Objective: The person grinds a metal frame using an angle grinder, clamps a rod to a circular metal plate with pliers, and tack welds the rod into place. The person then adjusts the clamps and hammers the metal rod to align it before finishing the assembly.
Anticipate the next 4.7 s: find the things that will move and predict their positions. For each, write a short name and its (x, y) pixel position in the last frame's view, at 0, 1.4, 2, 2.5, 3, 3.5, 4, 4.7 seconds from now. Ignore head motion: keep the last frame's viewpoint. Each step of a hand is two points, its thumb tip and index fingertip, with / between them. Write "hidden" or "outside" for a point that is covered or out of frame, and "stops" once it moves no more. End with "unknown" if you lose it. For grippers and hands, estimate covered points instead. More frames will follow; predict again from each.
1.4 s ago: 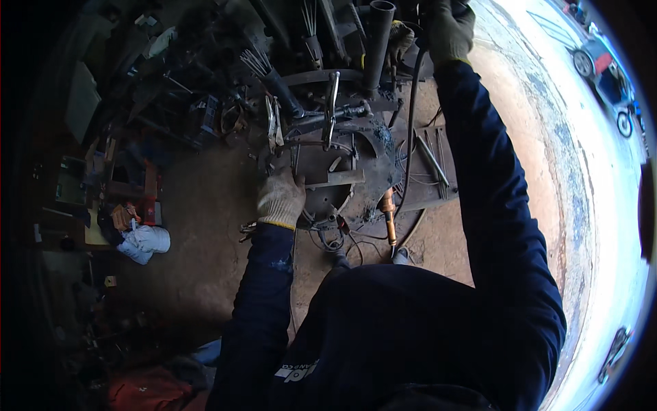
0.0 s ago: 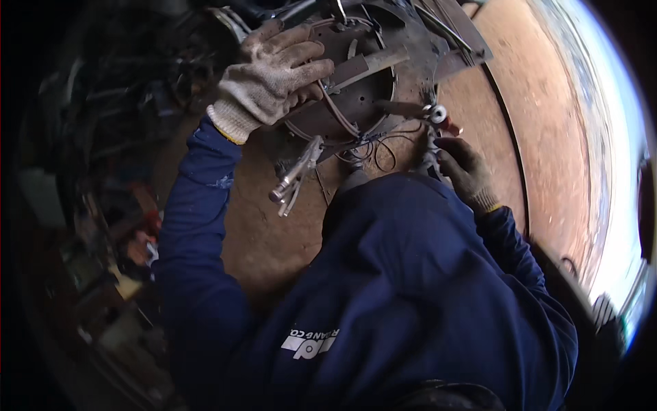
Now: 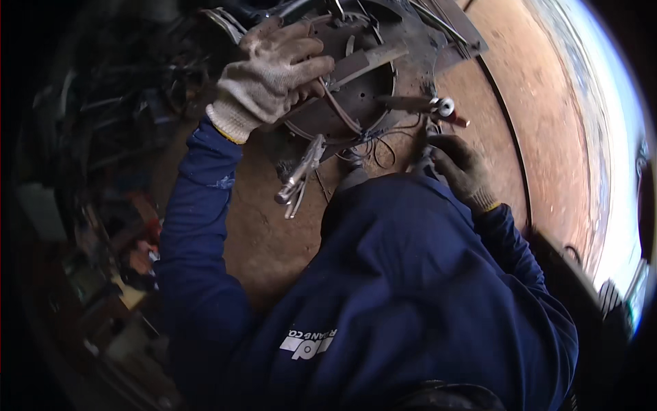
locking pliers with red-tipped lever: (423, 106) (423, 106) (445, 99) (443, 114) (473, 95) (410, 105) (423, 118) (401, 91)
left hand: (310, 97)/(332, 64) (320, 107)/(325, 76) (408, 117)/(424, 77) (463, 97)/(447, 84) (464, 95)/(469, 80) (442, 24)/(455, 28) (478, 64)/(486, 43) (315, 79)/(344, 77)
right hand: (434, 152)/(429, 141) (440, 151)/(448, 134) (454, 105)/(466, 86) (482, 116)/(487, 100) (525, 164)/(481, 66) (491, 118)/(470, 80) (460, 126)/(480, 78) (413, 74)/(479, 69)

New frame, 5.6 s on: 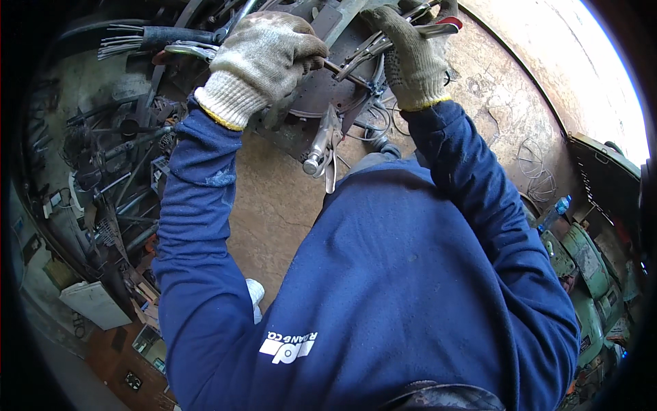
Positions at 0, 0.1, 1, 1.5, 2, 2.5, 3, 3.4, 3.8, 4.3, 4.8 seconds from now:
locking pliers with red-tipped lever: (378, 45) (376, 45) (414, 26) (404, 29) (401, 28) (404, 21) (397, 21) (400, 24) (386, 34) (384, 35) (381, 39)
left hand: (306, 61)/(320, 47) (307, 60)/(321, 46) (403, 66)/(408, 20) (388, 48)/(388, 17) (388, 47)/(384, 21) (393, 44)/(389, 15) (389, 44)/(383, 20) (395, 46)/(382, 18) (316, 64)/(328, 47) (299, 67)/(326, 51) (308, 67)/(325, 52)
right hand: (384, 12)/outside (381, 11)/outside (376, 30)/outside outside/(433, 12) outside outside (434, 16)/outside outside outside outside outside

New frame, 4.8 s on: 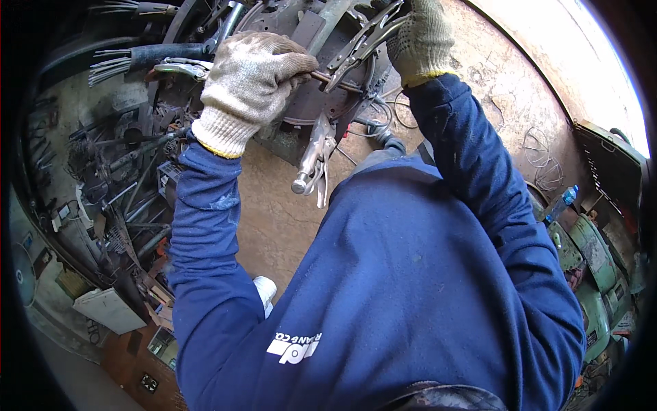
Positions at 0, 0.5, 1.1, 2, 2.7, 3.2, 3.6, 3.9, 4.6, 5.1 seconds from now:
locking pliers with red-tipped lever: (365, 42) (362, 45) (366, 47) (384, 23) (392, 29) (369, 41) (366, 40) (365, 42) (382, 25) (384, 21)
left hand: (296, 76)/(311, 60) (299, 71)/(311, 56) (301, 67)/(304, 47) (398, 44)/(386, 32) (396, 48)/(395, 25) (299, 78)/(318, 64) (299, 76)/(320, 65) (299, 75)/(318, 64) (368, 47)/outside (394, 43)/(384, 18)
right hand: outside outside (509, 103)/(496, 102) outside outside outside outside outside (472, 15)/(444, 4) outside

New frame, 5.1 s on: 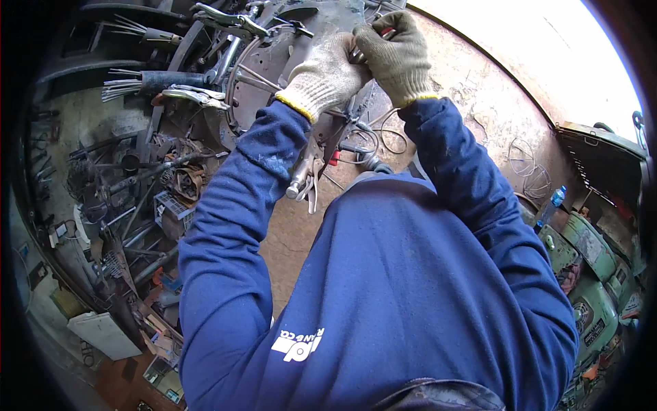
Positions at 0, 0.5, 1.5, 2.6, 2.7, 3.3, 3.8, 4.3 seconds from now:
locking pliers with red-tipped lever: (361, 51) (370, 49) (364, 51) (359, 63) (352, 72) stops
left hand: (371, 71)/(362, 48) (369, 74)/(359, 49) (366, 80)/(355, 47) (338, 91)/(344, 68) (309, 105)/(315, 90) (292, 110)/(313, 97) (299, 109)/(311, 100) (299, 108)/(309, 99)
right hand: (350, 31)/(367, 29) (382, 23)/(371, 12) (390, 35)/(377, 3) (394, 20)/(377, 10) (394, 20)/(375, 12) (401, 26)/(385, 28) (397, 30)/(378, 30) (400, 26)/(385, 24)

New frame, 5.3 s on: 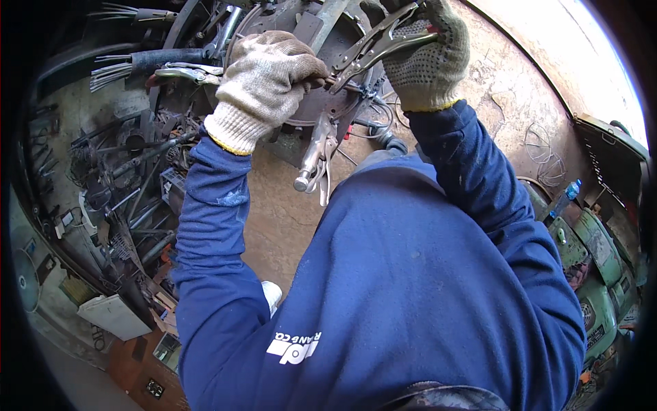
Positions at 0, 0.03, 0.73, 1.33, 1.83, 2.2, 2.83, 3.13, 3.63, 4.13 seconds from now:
left hand: (309, 79)/(321, 71) (309, 79)/(321, 71) (309, 81)/(320, 72) (312, 79)/(319, 71) (314, 81)/(320, 72) (280, 68)/(282, 38) (279, 106)/(269, 100) (289, 83)/(267, 79) (291, 37)/(278, 70) (275, 57)/(277, 83)
right hand: (447, 9)/outside (449, 10)/outside outside (440, 1)/outside outside (468, 5)/outside (479, 142)/(481, 148) (479, 107)/(478, 115) (479, 73)/(481, 80) outside/(465, 4)

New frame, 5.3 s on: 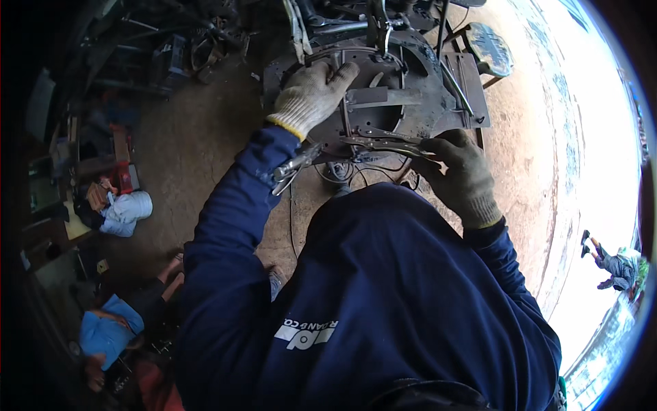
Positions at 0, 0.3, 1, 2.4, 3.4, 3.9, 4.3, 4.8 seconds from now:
locking pliers with red-tipped lever: (394, 144) (392, 149) (411, 156) (415, 147) (394, 147) stops
left hand: (355, 70)/(330, 77) (374, 127)/(387, 90) (388, 157)/(408, 148) (378, 161)/(427, 143) (383, 136)/(409, 127) (345, 122)/(356, 122) (345, 123)/(354, 123) (335, 111)/(357, 123)
right hand: (420, 163)/(425, 145) (414, 166)/(423, 153) (399, 179)/(405, 163) (406, 215)/(455, 135) (422, 168)/(465, 148) (425, 171)/(459, 151) (417, 170)/(459, 159) (438, 166)/(458, 148)

